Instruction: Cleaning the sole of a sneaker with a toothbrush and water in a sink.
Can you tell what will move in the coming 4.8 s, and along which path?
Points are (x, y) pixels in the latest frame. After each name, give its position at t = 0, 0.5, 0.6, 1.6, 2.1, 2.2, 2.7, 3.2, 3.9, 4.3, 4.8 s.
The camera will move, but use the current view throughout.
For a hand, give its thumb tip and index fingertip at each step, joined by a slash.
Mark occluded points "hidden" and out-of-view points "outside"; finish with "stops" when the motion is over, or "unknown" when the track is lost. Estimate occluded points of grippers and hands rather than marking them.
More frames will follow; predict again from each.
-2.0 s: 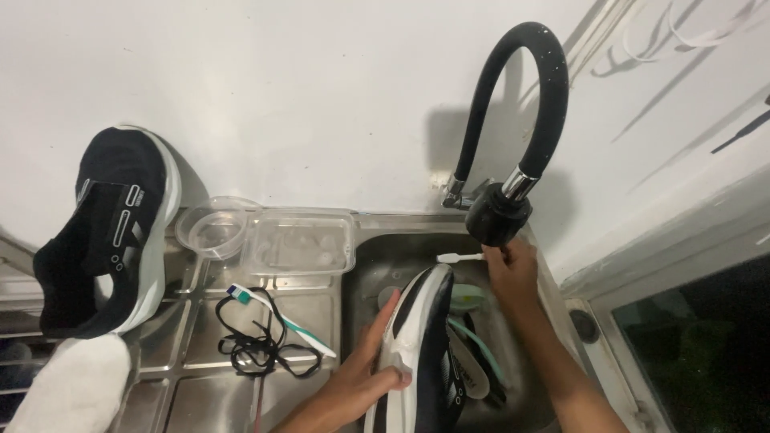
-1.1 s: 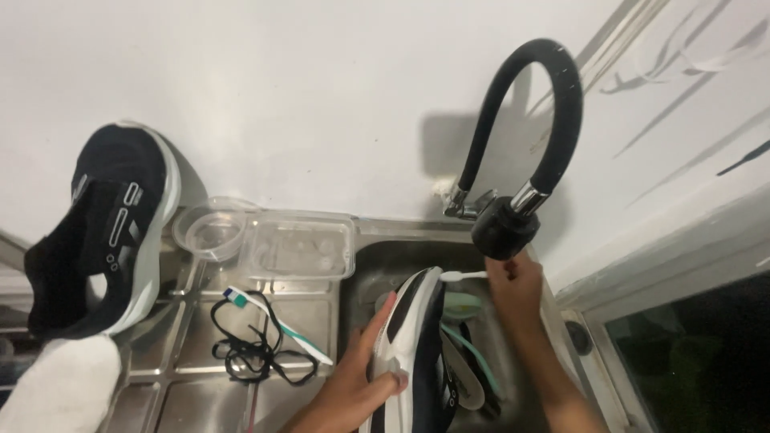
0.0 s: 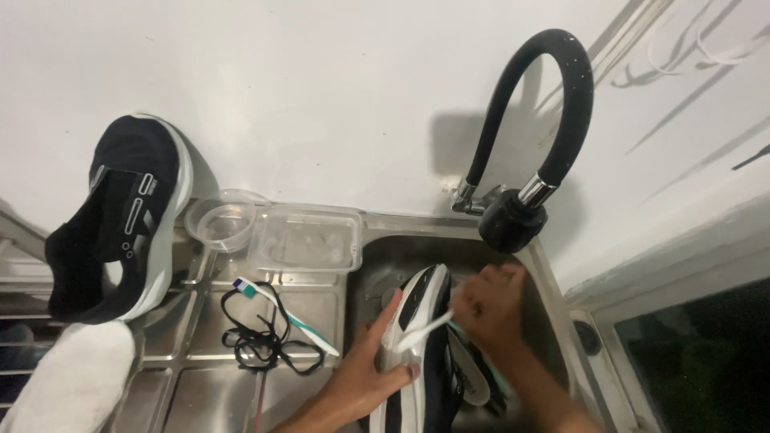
black sneaker with white sole: (419, 355) (420, 353) (423, 362) (418, 363) (416, 352) (416, 351) (412, 348) (417, 354) (418, 370) (414, 366) (421, 388)
white toothbrush with lime green grip: (445, 318) (453, 308) (476, 297) (452, 329) (447, 312) (447, 308) (440, 314) (448, 323) (461, 316) (462, 307) (470, 328)
left hand: (415, 365)/(399, 288) (408, 368)/(404, 291) (407, 366)/(411, 298) (404, 380)/(407, 299) (416, 371)/(393, 284) (415, 368)/(394, 284) (414, 362)/(385, 281) (408, 369)/(397, 289) (401, 361)/(411, 302) (410, 365)/(402, 298) (413, 382)/(429, 321)
right hand: (463, 292)/(465, 305) (470, 276)/(483, 297) (492, 269)/(496, 282) (465, 294)/(479, 316) (463, 287)/(466, 304) (465, 282)/(467, 296) (460, 283)/(461, 300) (462, 294)/(464, 306) (466, 283)/(479, 293) (477, 279)/(482, 289) (469, 290)/(475, 301)

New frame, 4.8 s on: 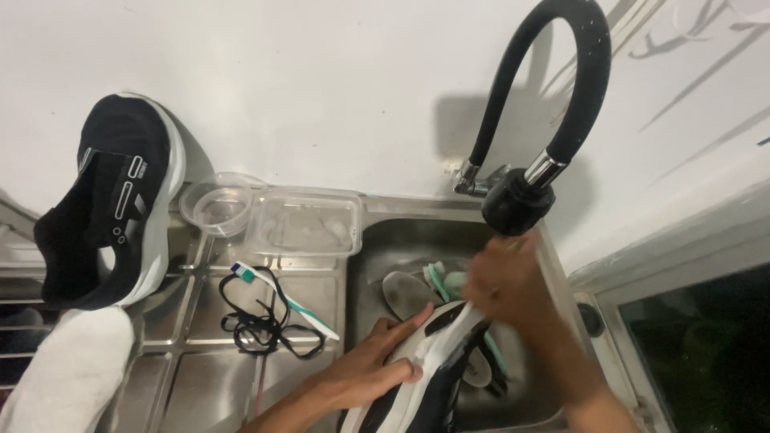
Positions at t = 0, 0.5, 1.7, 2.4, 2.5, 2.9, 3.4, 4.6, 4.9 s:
black sneaker with white sole: (421, 373) (424, 356) (412, 339) (418, 336) (418, 333) (416, 334) (415, 337) (420, 334) (428, 322)
white toothbrush with lime green grip: (472, 313) (483, 276) (455, 297) (481, 253) (462, 270) (474, 254) (458, 280) (489, 238) (488, 240)
left hand: (413, 367)/(430, 305) (411, 358)/(420, 294) (389, 343)/(397, 273) (391, 336)/(396, 277) (393, 339)/(399, 275) (390, 342)/(393, 274) (390, 338)/(396, 271) (398, 349)/(400, 274) (409, 346)/(395, 247)
right hand: (471, 274)/(477, 285) (501, 250)/(499, 263) (478, 274)/(482, 291) (499, 244)/(505, 267) (482, 257)/(483, 274) (488, 250)/(502, 270) (481, 258)/(479, 280) (516, 231)/(507, 242) (538, 208)/(524, 222)

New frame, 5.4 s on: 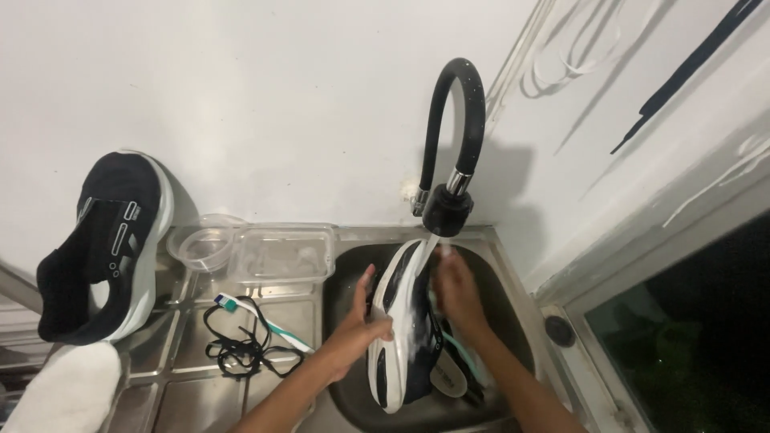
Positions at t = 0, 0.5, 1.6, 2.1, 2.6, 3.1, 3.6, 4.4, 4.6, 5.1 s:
black sneaker with white sole: (404, 325) (394, 324) (402, 309) (393, 286) (463, 319) (382, 334) (380, 336) (388, 341) stops
white toothbrush with lime green grip: (444, 255) (426, 269) (469, 268) (486, 310) (511, 264) (417, 232) (336, 248) (438, 280) (441, 284) (446, 284)
left hand: (390, 335)/(374, 264) (398, 316)/(371, 266) (398, 306)/(361, 280) (379, 292)/(362, 284) (424, 352)/(421, 372) (383, 311)/(372, 330) (386, 315)/(369, 330) (383, 295)/(385, 309) (399, 299)/(403, 313) (393, 304)/(367, 333)
right hand: (448, 257)/(433, 250) (432, 281)/(422, 286) (457, 221)/(447, 233) (468, 279)/(468, 281) (477, 292)/(474, 262) (409, 244)/(409, 246) (350, 248)/(349, 253) (447, 274)/(444, 274) (448, 278)/(450, 282) (458, 261)/(466, 273)

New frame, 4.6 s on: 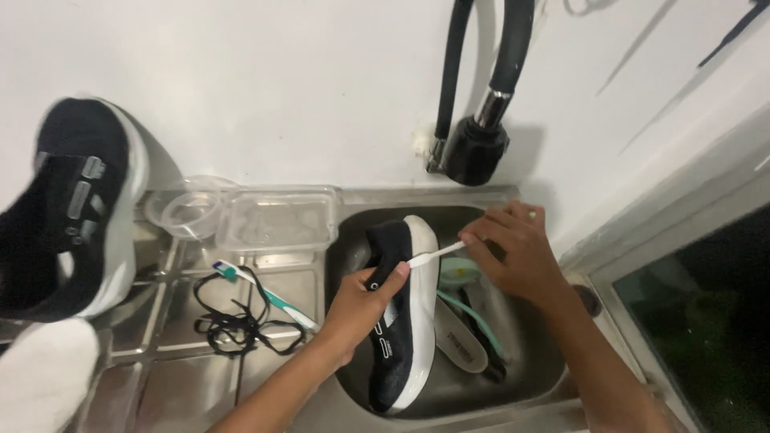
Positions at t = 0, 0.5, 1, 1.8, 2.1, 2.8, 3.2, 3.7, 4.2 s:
white toothbrush with lime green grip: (457, 245) (463, 245) (442, 280) (452, 274) (455, 267) (476, 260) (473, 263) (467, 272) (455, 286)
left hand: (408, 264)/(412, 279) (401, 270)/(370, 302) (398, 272)/(372, 306) (400, 272)/(379, 305) (403, 284)/(396, 316) (405, 276)/(403, 306) (400, 270)/(409, 289) stops
right hand: (466, 238)/(468, 244) (478, 218)/(487, 233) (451, 251)/(458, 265) (460, 249)/(469, 257) (444, 249)/(454, 251) (498, 229)/(493, 244) (486, 236)/(489, 250) (479, 241)/(483, 253) (464, 255)/(475, 276)

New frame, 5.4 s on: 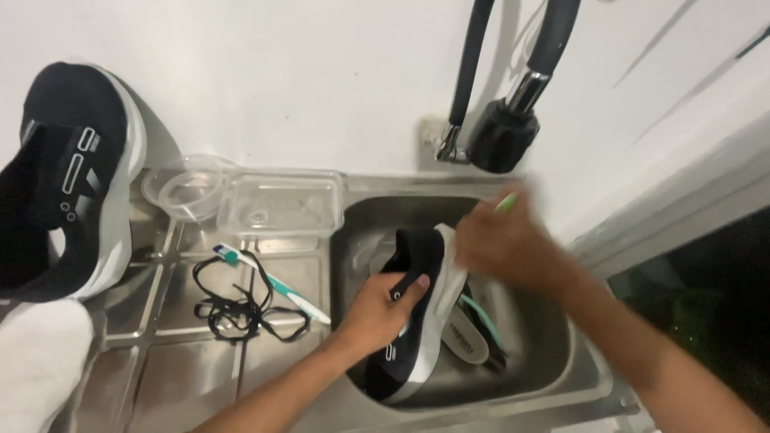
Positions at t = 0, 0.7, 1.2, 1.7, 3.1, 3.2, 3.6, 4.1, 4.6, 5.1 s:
black sneaker with white sole: (415, 313) (418, 315) (417, 315) (416, 317) (408, 309) (407, 309) (404, 308) (403, 308) (401, 307) (413, 301)
white toothbrush with lime green grip: (467, 250) (470, 257) (467, 247) (461, 265) (473, 256) (463, 263) (480, 247) (451, 285) (451, 290) (465, 260)
left hand: (420, 277)/(417, 312) (418, 279)/(416, 312) (429, 285)/(419, 313) (428, 284)/(414, 312) (409, 269)/(385, 299) (407, 268)/(384, 298) (403, 263)/(409, 288) (404, 260)/(409, 273) (399, 258)/(392, 269) (386, 242)/(400, 273)
right hand: (471, 229)/(472, 239) (467, 226)/(482, 224) (467, 221)/(475, 234) (448, 244)/(458, 249) (485, 225)/(483, 240) (469, 236)/(473, 246) (495, 219)/(498, 227) (460, 255)/(464, 258) (455, 260)/(460, 266) (469, 229)/(484, 244)

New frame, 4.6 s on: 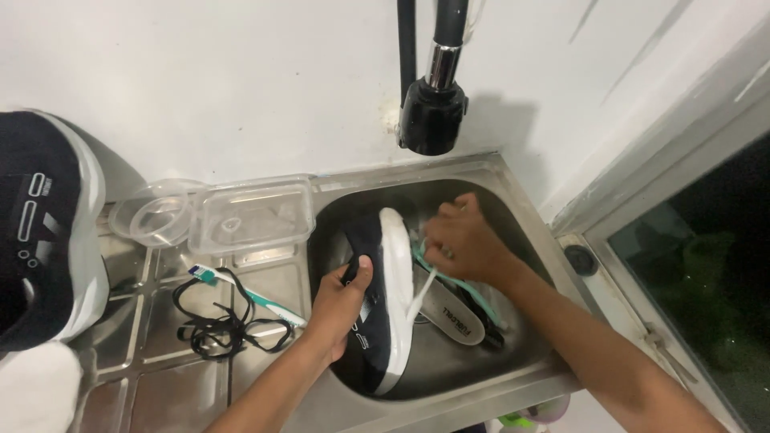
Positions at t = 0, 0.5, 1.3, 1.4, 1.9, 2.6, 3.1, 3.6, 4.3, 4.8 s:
black sneaker with white sole: (380, 301) (391, 294) (386, 299) (381, 296) (386, 303) (385, 302) (380, 300) (378, 299) (392, 306) (399, 310)
white toothbrush with lime green grip: (431, 277) (440, 244) (437, 261) (440, 252) (453, 219) (455, 226) (443, 252) (449, 190) (509, 185) (456, 209)
left hand: (369, 253)/(370, 264) (355, 238)/(375, 267) (350, 246)/(372, 273) (349, 247)/(368, 273) (388, 269)/(386, 298) (394, 265)/(394, 288) (388, 264)/(374, 300) (363, 260)/(371, 276) (400, 270)/(377, 299) (416, 280)/(408, 295)
right hand: (431, 246)/(436, 251) (440, 212)/(457, 225) (445, 230)/(455, 232) (448, 219)/(461, 231) (466, 189)/(475, 208) (473, 192)/(484, 210) (449, 213)/(453, 226) (469, 195)/(460, 191) (504, 148)/(488, 166) (458, 172)/(452, 160)

